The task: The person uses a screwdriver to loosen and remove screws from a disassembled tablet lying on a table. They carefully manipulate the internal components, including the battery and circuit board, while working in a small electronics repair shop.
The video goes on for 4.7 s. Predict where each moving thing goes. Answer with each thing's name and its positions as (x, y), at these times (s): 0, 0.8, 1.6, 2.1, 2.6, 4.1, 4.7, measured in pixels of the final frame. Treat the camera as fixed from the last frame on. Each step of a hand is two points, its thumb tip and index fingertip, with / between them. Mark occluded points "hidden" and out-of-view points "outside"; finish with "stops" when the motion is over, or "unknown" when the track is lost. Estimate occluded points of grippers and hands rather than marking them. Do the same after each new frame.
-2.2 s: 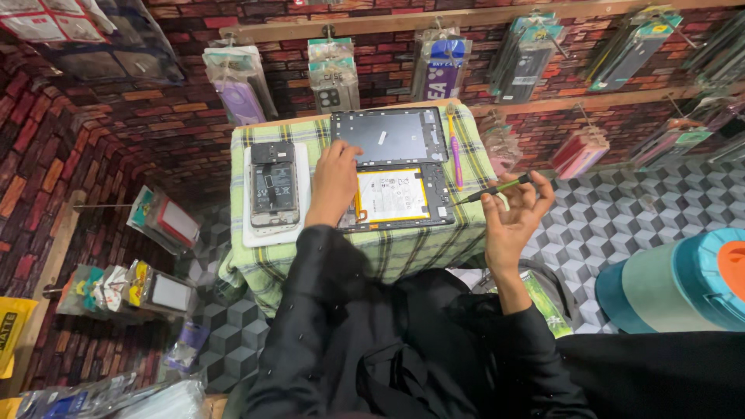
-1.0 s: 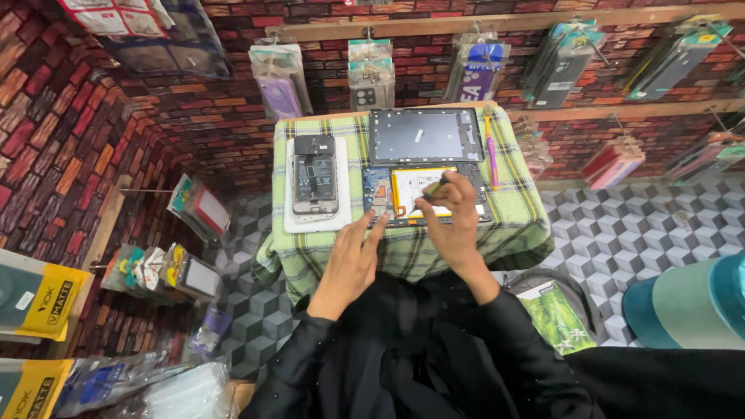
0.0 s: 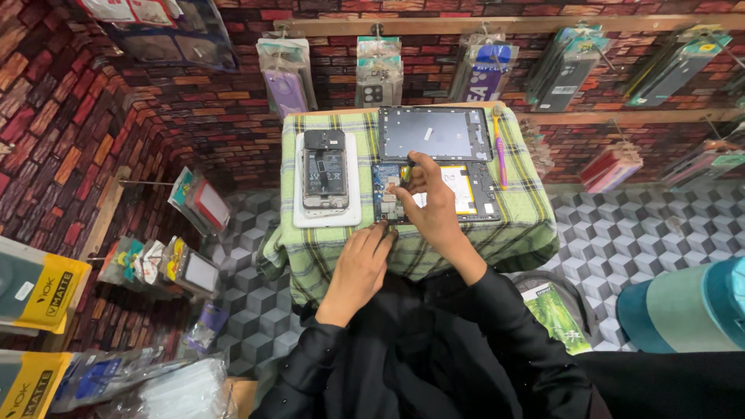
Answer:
right hand: (392, 189)/(413, 153) (390, 190)/(410, 156) (402, 187)/(410, 151) (399, 181)/(417, 144) (414, 177)/(428, 151) (424, 167)/(438, 148) (398, 185)/(417, 150)

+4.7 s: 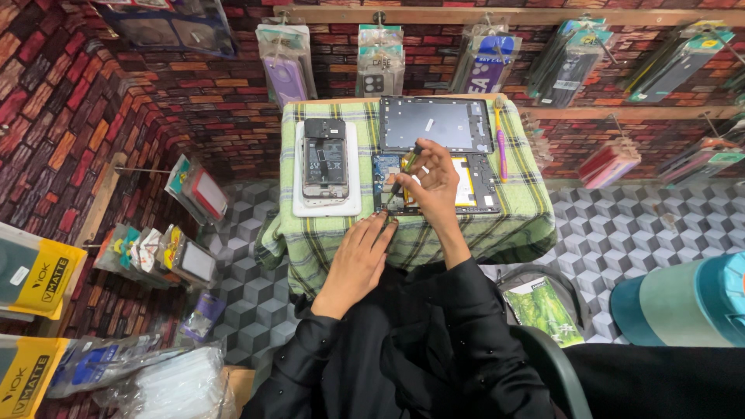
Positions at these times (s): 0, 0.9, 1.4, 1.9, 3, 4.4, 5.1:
green and black precision screwdriver: (405, 173) (414, 166) (413, 165) (418, 164) (447, 147) (414, 159) (407, 167)
left hand: (384, 256)/(394, 221) (385, 257)/(394, 221) (384, 257)/(394, 220) (385, 256)/(395, 220) (405, 143)/(406, 143) (374, 245)/(376, 208) (373, 260)/(376, 215)
right hand: (398, 178)/(418, 143) (408, 167)/(430, 132) (407, 168)/(429, 133) (411, 165)/(434, 133) (456, 148)/(487, 139) (409, 158)/(435, 133) (401, 163)/(417, 134)

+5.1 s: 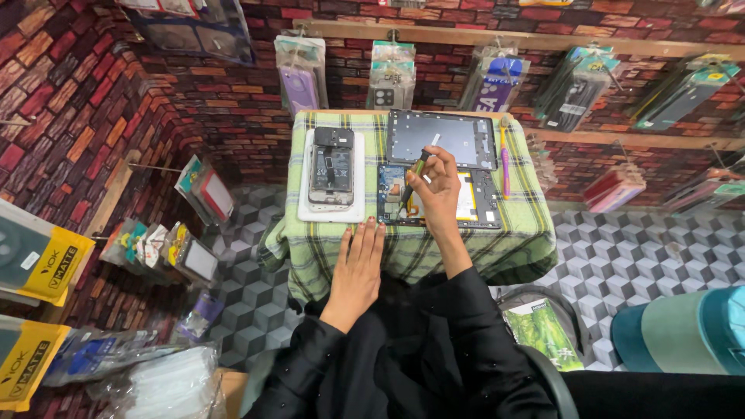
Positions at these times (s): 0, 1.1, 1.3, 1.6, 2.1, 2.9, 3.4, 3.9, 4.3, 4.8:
green and black precision screwdriver: (413, 179) (413, 185) (412, 190) (403, 194) (406, 189) (403, 194) (405, 193) (410, 195) (410, 190) (418, 191)
left hand: (374, 269)/(380, 224) (380, 271)/(384, 225) (375, 268)/(383, 225) (372, 265)/(381, 225) (372, 264)/(382, 225) (371, 254)/(384, 216) stops
right hand: (407, 175)/(425, 147) (406, 184)/(425, 157) (407, 189)/(424, 160) (400, 206)/(409, 176) (406, 198)/(414, 168) (397, 209)/(408, 175) (408, 204)/(412, 171) (400, 200)/(427, 168) (408, 202)/(424, 165) (414, 198)/(438, 162)

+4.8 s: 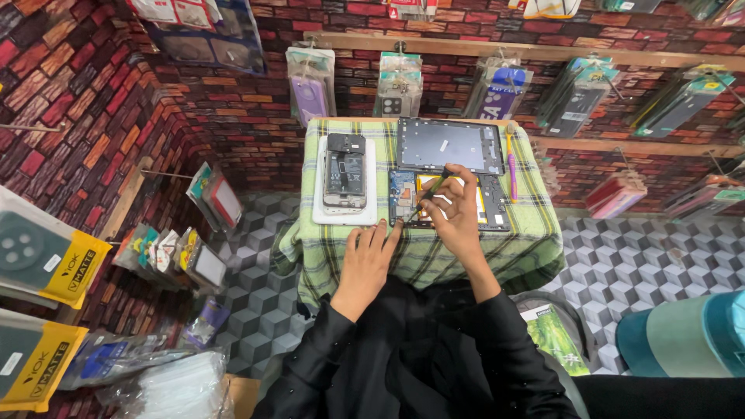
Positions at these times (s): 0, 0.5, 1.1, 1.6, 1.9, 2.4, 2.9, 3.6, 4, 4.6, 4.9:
green and black precision screwdriver: (428, 194) (411, 217) (405, 220) (404, 220) (404, 220) (404, 222) (407, 221) (424, 190) stops
right hand: (424, 202)/(447, 166) (406, 225)/(412, 212) (419, 231)/(412, 215) (411, 230)/(411, 211) (411, 230)/(411, 214) (410, 230)/(411, 216) (414, 229)/(413, 216) (417, 198)/(441, 165) (411, 202)/(434, 169) (415, 200)/(433, 178) (412, 202)/(428, 175)

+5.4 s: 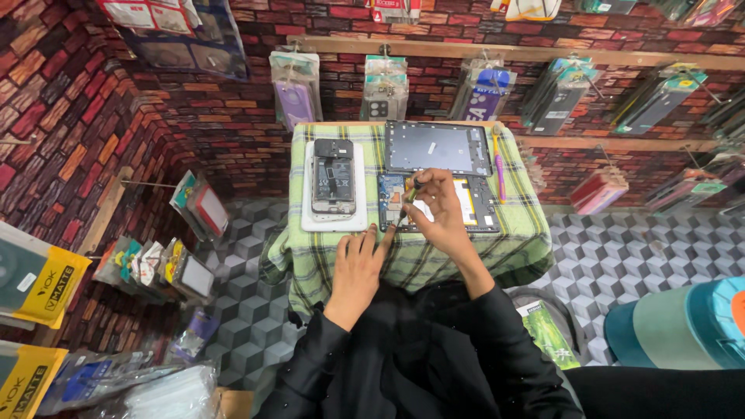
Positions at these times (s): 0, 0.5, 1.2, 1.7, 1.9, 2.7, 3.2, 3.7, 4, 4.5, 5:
green and black precision screwdriver: (410, 198) (410, 201) (453, 164) (452, 153) (445, 154) (440, 153) (456, 151) (441, 151) (417, 165) (413, 171) (404, 175)
right hand: (404, 210)/(421, 182) (402, 212)/(420, 186) (441, 173)/(480, 149) (449, 153)/(475, 132) (441, 154)/(460, 131) (427, 156)/(431, 148) (446, 150)/(446, 150) (437, 151)/(433, 151) (410, 170)/(403, 163) (402, 182)/(396, 162) (397, 193)/(422, 136)

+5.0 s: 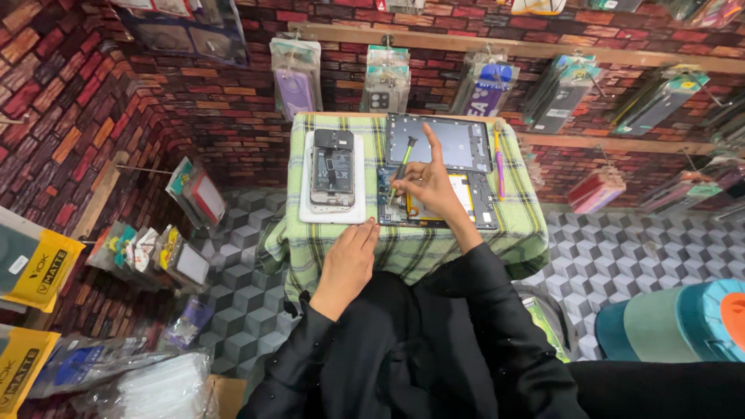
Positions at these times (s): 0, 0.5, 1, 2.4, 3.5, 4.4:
green and black precision screwdriver: (403, 166) (402, 171) (415, 161) (421, 158) (415, 156) (423, 158)
right hand: (396, 184)/(423, 126) (393, 192)/(407, 142) (403, 175)/(426, 131) (407, 167)/(434, 130) (407, 168)/(422, 133) (420, 162)/(437, 136)

